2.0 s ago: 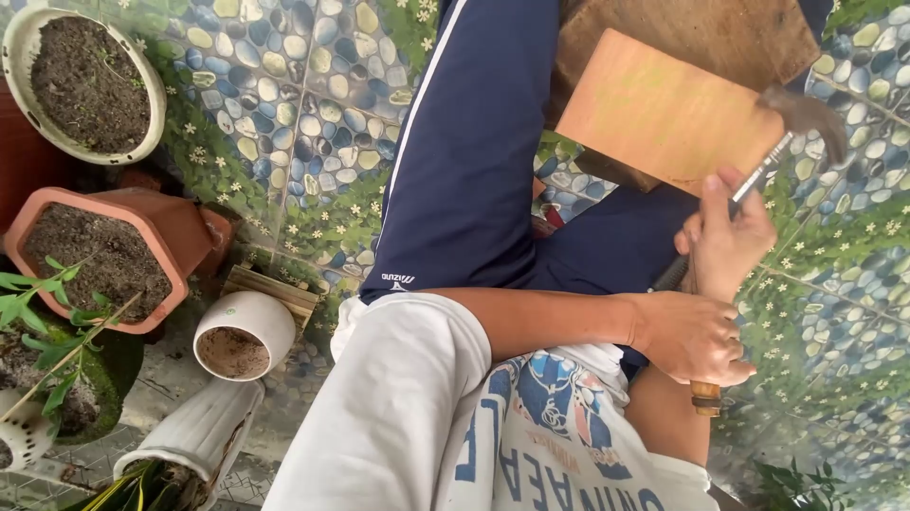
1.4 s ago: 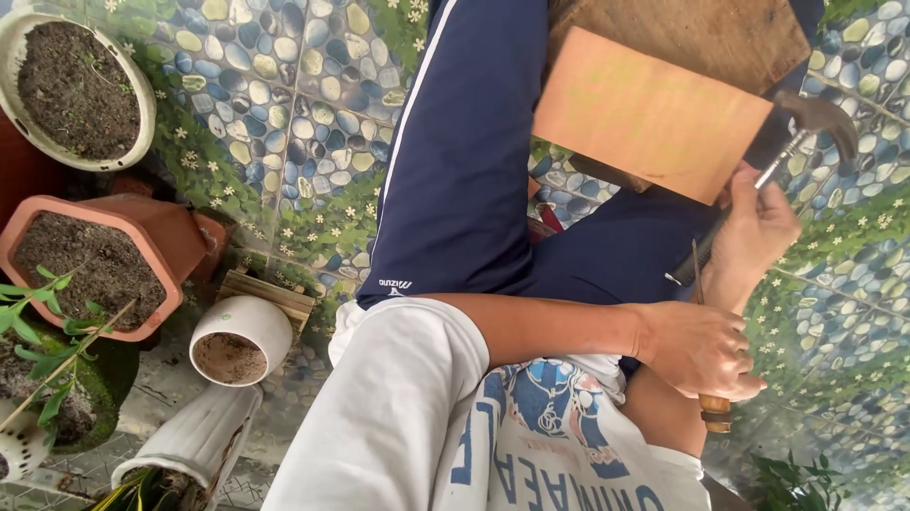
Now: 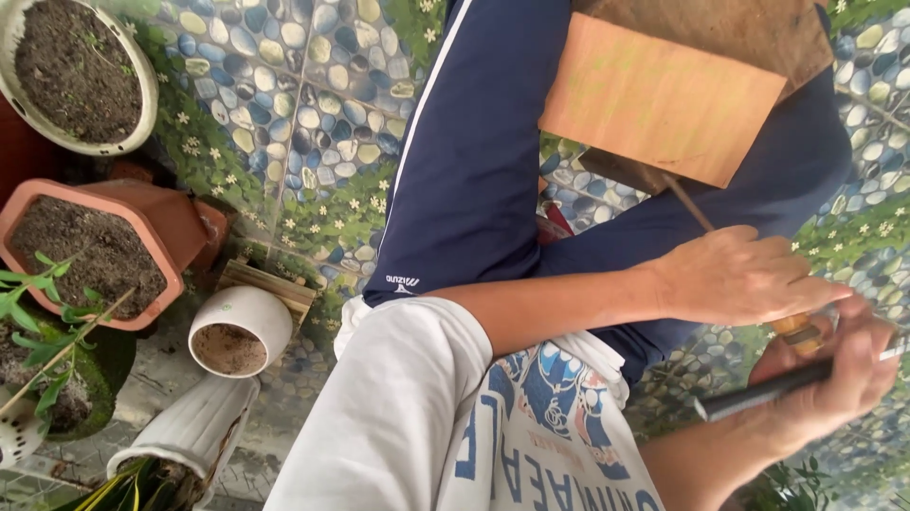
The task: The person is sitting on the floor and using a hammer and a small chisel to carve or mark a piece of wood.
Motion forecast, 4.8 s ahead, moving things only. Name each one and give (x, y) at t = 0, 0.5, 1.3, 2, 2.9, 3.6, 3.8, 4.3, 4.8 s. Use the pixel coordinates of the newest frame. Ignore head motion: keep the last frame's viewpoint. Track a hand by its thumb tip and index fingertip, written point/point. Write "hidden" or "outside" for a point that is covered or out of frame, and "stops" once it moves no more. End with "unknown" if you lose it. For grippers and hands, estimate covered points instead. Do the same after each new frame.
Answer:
claw hammer with black grip: (846, 365) (822, 350) (807, 359) (785, 369) (772, 339) (759, 357) (765, 362) (769, 355) (767, 353)
small wooden-handled chisel: (741, 264) (748, 229) (710, 228) (747, 229) (717, 238) (762, 222) (764, 218) (782, 195) (765, 209)
left hand: (816, 286)/(828, 286) (793, 247)/(789, 263) (757, 250)/(761, 253) (789, 234)/(779, 265) (766, 251)/(763, 259) (823, 232)/(830, 233) (839, 231)/(824, 232) (836, 188)/(879, 190) (833, 219)/(849, 206)
right hand: (859, 339)/(829, 360) (785, 312)/(801, 351) (805, 328)/(779, 330) (792, 356)/(741, 373) (774, 313)/(739, 318) (769, 353)/(725, 362) (778, 358)/(734, 367) (784, 351)/(738, 360) (783, 350)/(737, 357)

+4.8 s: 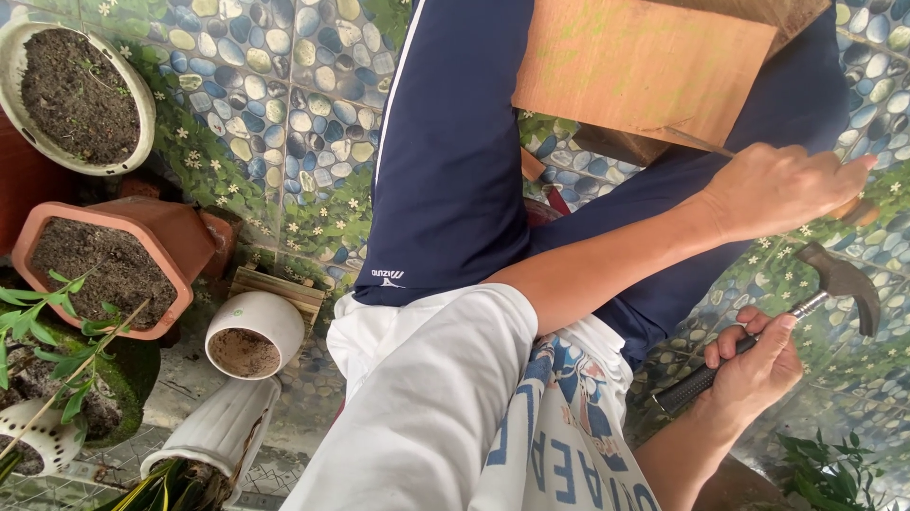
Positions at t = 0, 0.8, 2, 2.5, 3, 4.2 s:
claw hammer with black grip: (775, 324) (774, 320) (784, 303) (814, 302) (811, 288) (815, 263)
small wooden-handled chisel: (769, 170) (769, 155) (760, 159) (766, 154) (764, 150) (759, 142)
left hand: (845, 175)/(860, 159) (852, 142)/(834, 154) (852, 172)/(812, 168) (862, 155)/(814, 171) (856, 154)/(811, 159) (819, 118)/(799, 154)
right hand: (791, 319)/(744, 331) (793, 315)/(746, 327) (812, 292)/(780, 266) (854, 291)/(826, 263) (845, 265)/(814, 247) (849, 239)/(814, 221)

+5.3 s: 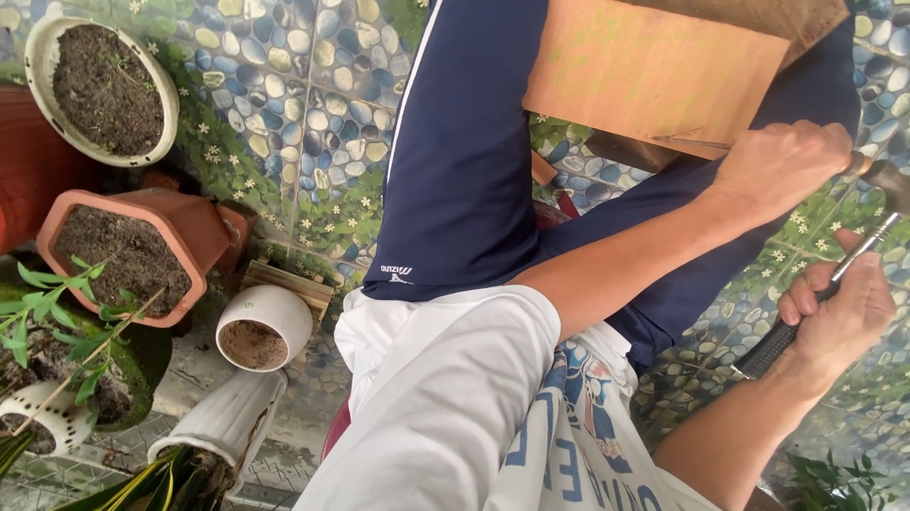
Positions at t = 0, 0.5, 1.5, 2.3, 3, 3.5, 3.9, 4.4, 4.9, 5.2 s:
claw hammer with black grip: (833, 278) (830, 282) (833, 295) (828, 302) (813, 297) (813, 298) (810, 294) (797, 290) (778, 285) (777, 272)
small wooden-handled chisel: (764, 152) (762, 158) (764, 158) (758, 159) (754, 159) (755, 158) (757, 156) (737, 162) (744, 218) (742, 206)
left hand: (846, 146)/(805, 165) (807, 144)/(803, 170) (859, 172)/(808, 172) (861, 170)/(804, 176) (807, 153)/(795, 169) (814, 155)/(796, 172) (845, 137)/(813, 149) (797, 138)/(814, 149) (790, 206)/(800, 218) (778, 217)/(786, 229)
right hand: (870, 255)/(836, 236) (861, 258)/(829, 240) (870, 273)/(836, 252) (865, 280)/(834, 259) (843, 272)/(811, 257) (844, 275)/(810, 259) (844, 274)/(812, 255) (828, 265)/(794, 251) (810, 249)/(776, 276) (817, 237)/(763, 275)

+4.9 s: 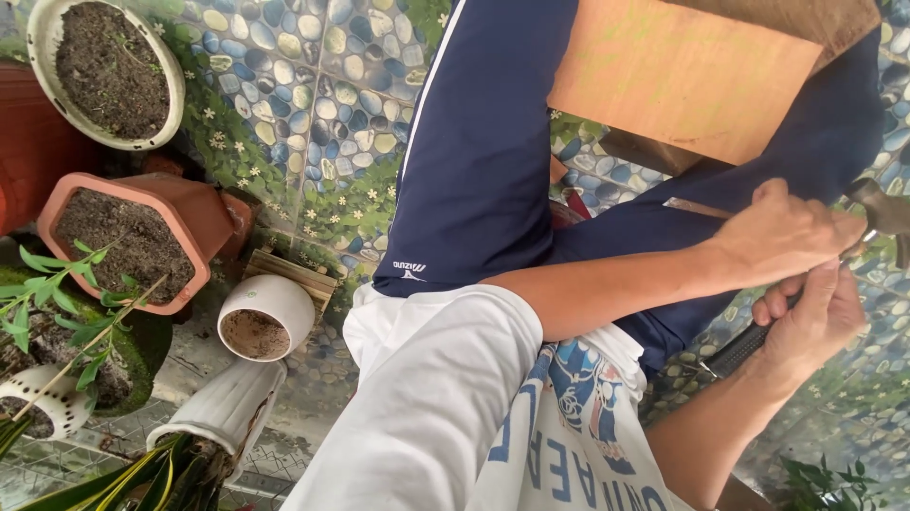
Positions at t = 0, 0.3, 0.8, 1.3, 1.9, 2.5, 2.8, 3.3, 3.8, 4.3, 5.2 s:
claw hammer with black grip: (796, 294) (798, 281) (828, 272) (815, 268) (830, 276) (840, 261) (842, 256) (839, 264) (836, 291) (824, 287) (813, 288)
small wooden-handled chisel: (762, 224) (759, 212) (766, 207) (766, 201) (777, 199) (784, 180) (784, 181) (783, 184) (796, 193) (796, 193) (798, 182)
left hand: (810, 214)/(821, 226) (796, 223)/(804, 237) (802, 238)/(799, 245) (822, 218)/(805, 231) (828, 195)/(825, 215) (836, 180)/(830, 207) (836, 179)/(827, 207) (863, 215)/(833, 196) (876, 204)/(849, 213) (874, 203)/(840, 218) (893, 209)/(841, 204)
right hand: (832, 259)/(794, 284) (842, 248)/(782, 284) (857, 252)/(811, 265) (837, 251)/(817, 284) (864, 247)/(817, 262) (875, 228)/(834, 225) (874, 223)/(839, 230) (873, 228)/(829, 239) (860, 269)/(829, 262) (838, 277)/(805, 271) (832, 277)/(799, 273)

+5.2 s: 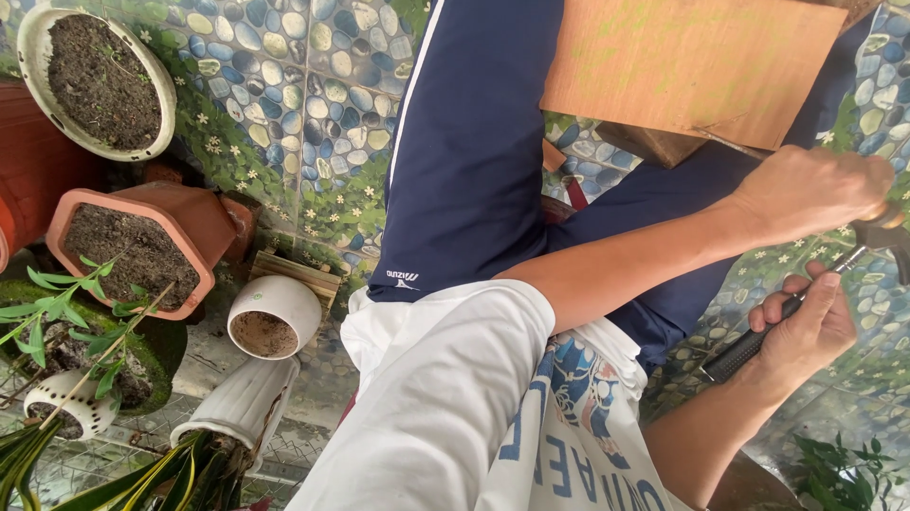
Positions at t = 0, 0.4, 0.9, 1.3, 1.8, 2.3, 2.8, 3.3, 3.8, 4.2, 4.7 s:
claw hammer with black grip: (815, 284) (822, 291) (817, 290) (807, 290) (805, 290) (805, 290) (817, 298) (846, 316) (865, 292) stops
small wooden-handled chisel: (799, 173) (797, 172) (793, 180) (798, 182) (794, 182) (800, 183) (801, 174) (803, 148) stops
left hand: (900, 201)/(845, 196) (905, 201)/(845, 199) (883, 204)/(838, 203) (896, 209)/(847, 206) (880, 199)/(845, 203) (895, 202)/(850, 204) (909, 209)/(849, 194) (908, 141)/(857, 154) (860, 108)/(860, 147) (907, 152)/(853, 157) (868, 126)/(855, 148)
right hand: (834, 273)/(801, 267) (842, 281)/(808, 271) (838, 280)/(804, 271) (826, 281)/(795, 272) (827, 279)/(793, 271) (825, 277)/(792, 270) (847, 287)/(810, 276) (876, 295)/(853, 278) (898, 257)/(876, 246) (903, 247)/(875, 237) (899, 254)/(878, 243)

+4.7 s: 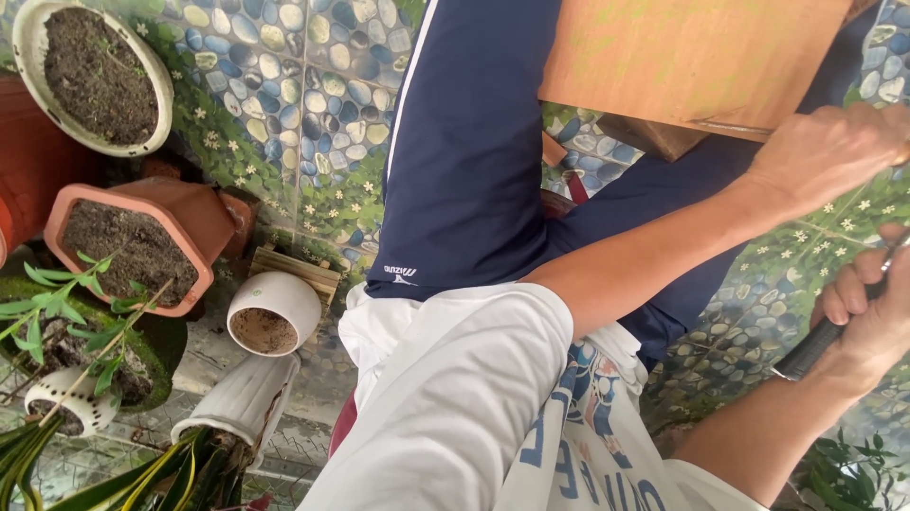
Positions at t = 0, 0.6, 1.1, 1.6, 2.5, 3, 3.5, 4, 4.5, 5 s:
left hand: (878, 115)/(864, 139) (903, 137)/(849, 153) (874, 121)/(847, 150) (887, 132)/(845, 151) (882, 117)/(845, 148) (880, 113)/(849, 145) (887, 123)/(846, 144) (891, 131)/(844, 142) (888, 119)/(841, 141) (841, 103)/(839, 142)
right hand: (908, 247)/(886, 236) (908, 247)/(881, 239) (897, 251)/(866, 233) (897, 249)/(868, 234) (901, 250)/(878, 241) (901, 256)/(872, 243) (901, 260)/(884, 246) (898, 253)/(870, 239) (894, 252)/(865, 237) (901, 258)/(873, 246)

